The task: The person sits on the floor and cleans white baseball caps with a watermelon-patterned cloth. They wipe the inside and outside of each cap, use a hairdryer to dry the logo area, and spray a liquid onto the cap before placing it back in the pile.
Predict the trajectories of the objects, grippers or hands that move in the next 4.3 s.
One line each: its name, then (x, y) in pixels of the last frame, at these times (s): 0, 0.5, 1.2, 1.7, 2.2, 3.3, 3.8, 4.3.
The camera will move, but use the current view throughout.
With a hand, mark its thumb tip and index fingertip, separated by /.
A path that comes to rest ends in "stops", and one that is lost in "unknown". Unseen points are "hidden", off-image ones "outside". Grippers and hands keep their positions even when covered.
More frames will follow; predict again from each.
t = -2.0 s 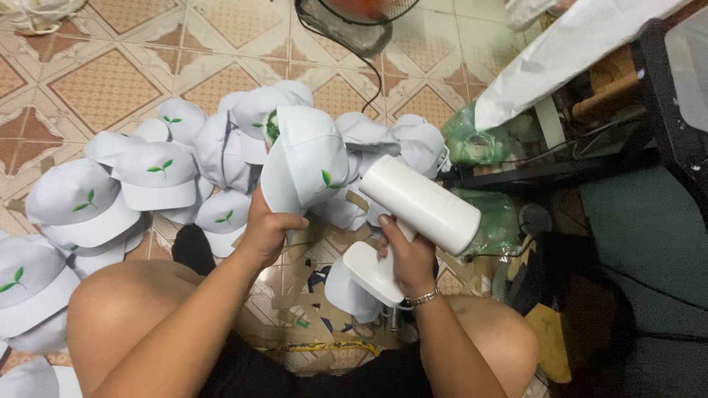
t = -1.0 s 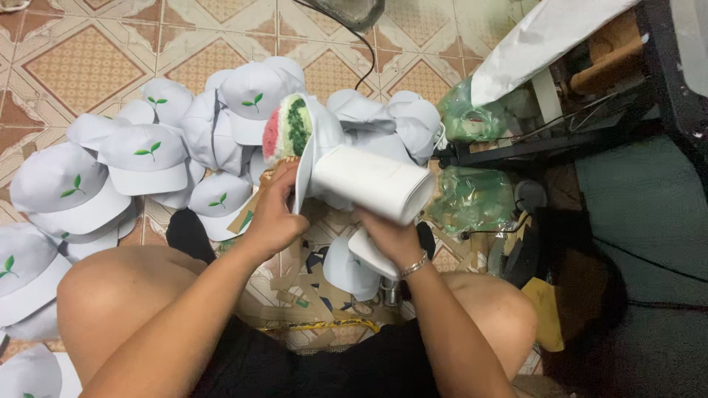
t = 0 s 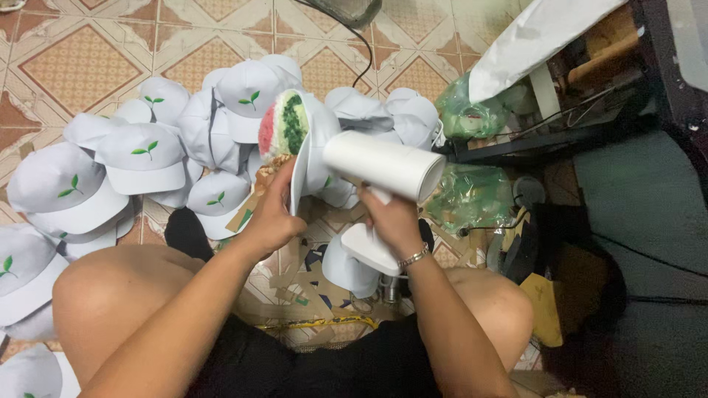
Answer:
white baseball cap with green sprout logo: (313, 149) (312, 150) (307, 154) (300, 151) (295, 149) (297, 149) (303, 155) (287, 152)
white handheld steamer: (381, 184) (370, 193) (389, 185) (391, 182) (386, 189) (394, 182) (395, 186) (401, 180)
watermelon-patterned plush cloth bundle: (281, 130) (279, 135) (284, 124) (283, 113) (278, 110) (279, 108) (290, 116) hidden
left hand: (304, 228)/(305, 155) (302, 227)/(300, 157) (280, 230)/(300, 167) (263, 224)/(290, 160) (258, 222)/(283, 155) (262, 221)/(287, 158) (262, 224)/(289, 164) (253, 212)/(277, 155)
right hand: (359, 194)/(363, 196) (351, 200)/(360, 197) (367, 196)/(373, 190) (373, 194)/(376, 190) (370, 202)/(372, 201) (374, 197)/(378, 192) stops

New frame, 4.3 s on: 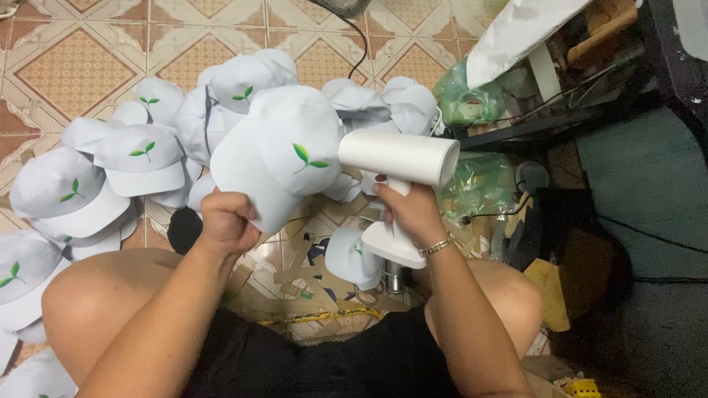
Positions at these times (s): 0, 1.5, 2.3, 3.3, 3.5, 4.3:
white baseball cap with green sprout logo: (280, 153) (283, 165) (274, 148) (277, 138) stops
white handheld steamer: (397, 177) (388, 177) (362, 192) (362, 193) stops
left hand: (248, 214)/(270, 156) (253, 216)/(271, 186) (263, 199)/(275, 166) (266, 200)/(276, 180) (265, 199)/(275, 184) (258, 199)/(274, 167)
right hand: (376, 194)/(380, 188) (371, 191)/(373, 184) (341, 203)/(344, 206) (337, 205)/(340, 209) (336, 208)/(340, 207) (340, 207)/(342, 215)

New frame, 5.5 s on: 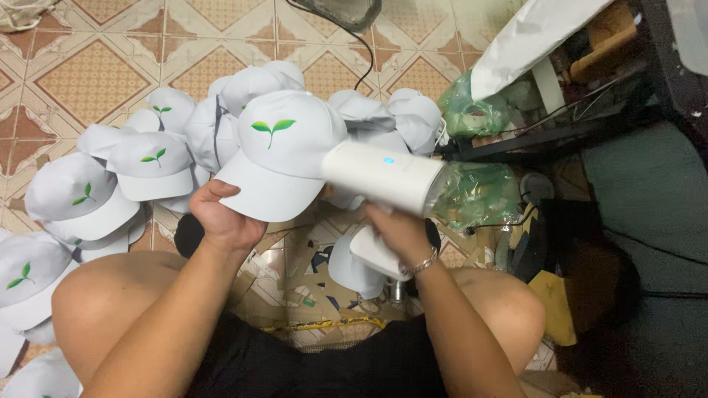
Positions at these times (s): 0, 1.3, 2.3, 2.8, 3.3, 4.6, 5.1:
white baseball cap with green sprout logo: (281, 153) (284, 160) (330, 154) (330, 185) (328, 201) (282, 184) (293, 182)
white handheld steamer: (382, 192) (403, 186) (416, 168) (429, 165) (404, 160) (429, 189) (436, 177)
watermelon-patterned plush cloth bundle: hidden hidden (313, 125) (326, 152) (321, 168) hidden hidden
left hand: (227, 184)/(260, 148) (219, 194)/(255, 153) (283, 227)/(308, 180) (261, 242)/(309, 198) (265, 248)/(312, 204) (208, 209)/(236, 179) (226, 209)/(252, 182)
right hand: (366, 206)/(368, 209) (393, 198)/(400, 183) (399, 188)/(400, 193) (421, 194)/(422, 182) (396, 195)/(396, 170) (423, 211)/(425, 198) (424, 207)/(429, 209)

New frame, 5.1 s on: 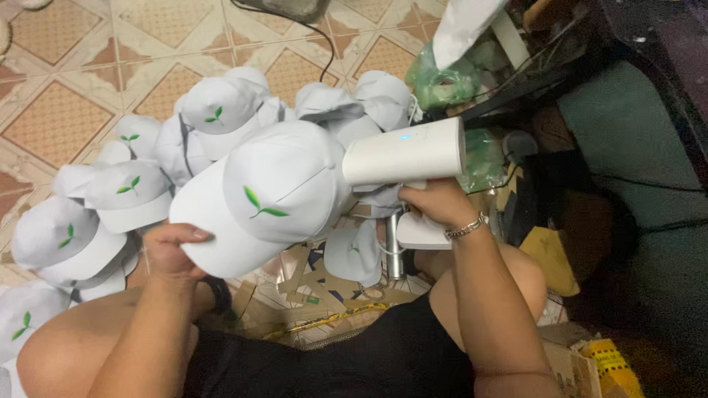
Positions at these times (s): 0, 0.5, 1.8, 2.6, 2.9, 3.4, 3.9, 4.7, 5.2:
white baseball cap with green sprout logo: (263, 195) (282, 166) (274, 173) (264, 164) (246, 164) (251, 156) (259, 157) (260, 156) (269, 154)
white handheld steamer: (406, 166) (381, 174) (327, 185) (339, 172) (338, 183) (327, 187) (343, 176) (337, 173) (352, 162)
watermelon-patterned plush cloth bundle: hidden (256, 136) (248, 154) (225, 145) hidden hidden hidden (215, 143) (230, 127)
left hand: (198, 233)/(222, 201) (260, 233)/(262, 195) (278, 242)/(268, 185) (281, 233)/(268, 194) (276, 207)/(267, 177) (277, 209)/(276, 177) (301, 218)/(293, 197) (294, 221)/(282, 193) (272, 232)/(264, 196)
right hand: (399, 198)/(405, 199) (380, 191)/(383, 187) (333, 197)/(338, 173) (343, 189)/(346, 171) (348, 195)/(347, 185) (334, 197)/(338, 192) (350, 189)/(355, 182) (342, 183)/(353, 168) (359, 178)/(360, 173)

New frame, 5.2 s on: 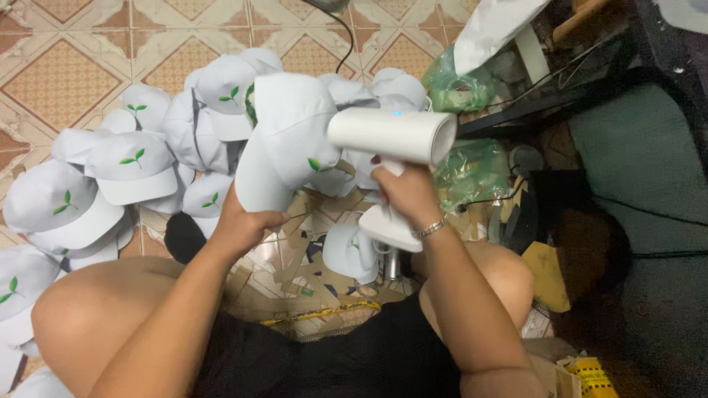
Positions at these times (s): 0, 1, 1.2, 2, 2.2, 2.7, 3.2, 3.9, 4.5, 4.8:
white baseball cap with green sprout logo: (287, 137) (220, 139) (189, 141) (236, 130) (249, 152) (324, 239) (314, 323) (310, 304) (338, 185) (196, 228)
white handheld steamer: (392, 153) (372, 179) (334, 196) (274, 261) stops
watermelon-patterned plush cloth bundle: (250, 105) hidden hidden hidden hidden (249, 262) (283, 334) (309, 351) outside outside
left hand: (283, 218)/(277, 180) (227, 189)/(215, 155) (195, 185)/(191, 165) (219, 178)/(219, 144) (252, 175)/(248, 155) (363, 355)/(315, 269) outside/(320, 385) outside outside/(206, 372) (282, 373)/(250, 265)
right hand: (375, 171)/(375, 166) (350, 187)/(358, 192) (328, 221)/(332, 210) (273, 247)/(290, 217) (281, 224)/(321, 193) (354, 228)/(347, 213) (352, 305)/(339, 302) (341, 284)/(338, 272) (398, 237)/(400, 216) (296, 303)/(307, 289)

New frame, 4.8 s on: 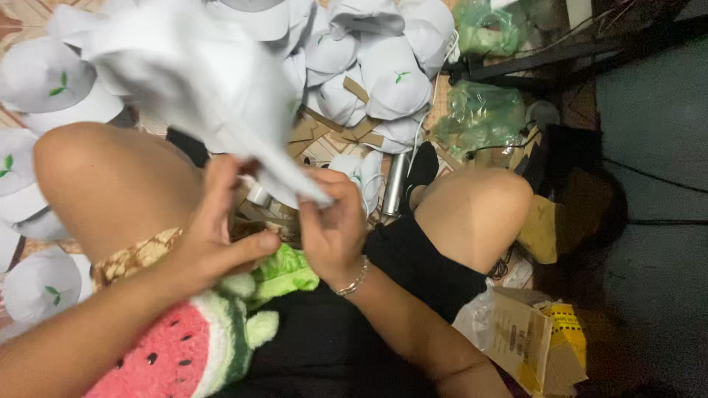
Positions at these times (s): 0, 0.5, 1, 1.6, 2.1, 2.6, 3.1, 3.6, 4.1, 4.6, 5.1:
white baseball cap with green sprout logo: (210, 94) (213, 107) (260, 130) (321, 160) (366, 214) (355, 229) (353, 227) (352, 237) (353, 237) (350, 243) (356, 231)
brown cardboard strip: hidden hidden hidden (440, 54) (448, 177) (352, 222) (342, 194) (338, 225) (319, 236) (316, 244) (349, 252)
left hand: (282, 238)/(261, 146) (268, 184)/(239, 129) (271, 215)/(282, 142) (320, 277)/(352, 184) (343, 313)/(389, 232) (330, 225)/(353, 198) (317, 239)/(314, 209) (314, 263)/(281, 195) (310, 268)/(276, 218) (309, 240)/(270, 199) (308, 238)/(276, 197)
right hand: (301, 194)/(314, 183) (307, 150)/(307, 146) (293, 191)/(295, 187) (441, 55)/(443, 46) (452, 167)/(446, 159) (347, 228)/(346, 216) (362, 212)/(357, 196) (353, 233)/(346, 227) (343, 260)/(333, 246) (337, 269)/(326, 262) (379, 261)/(431, 224)

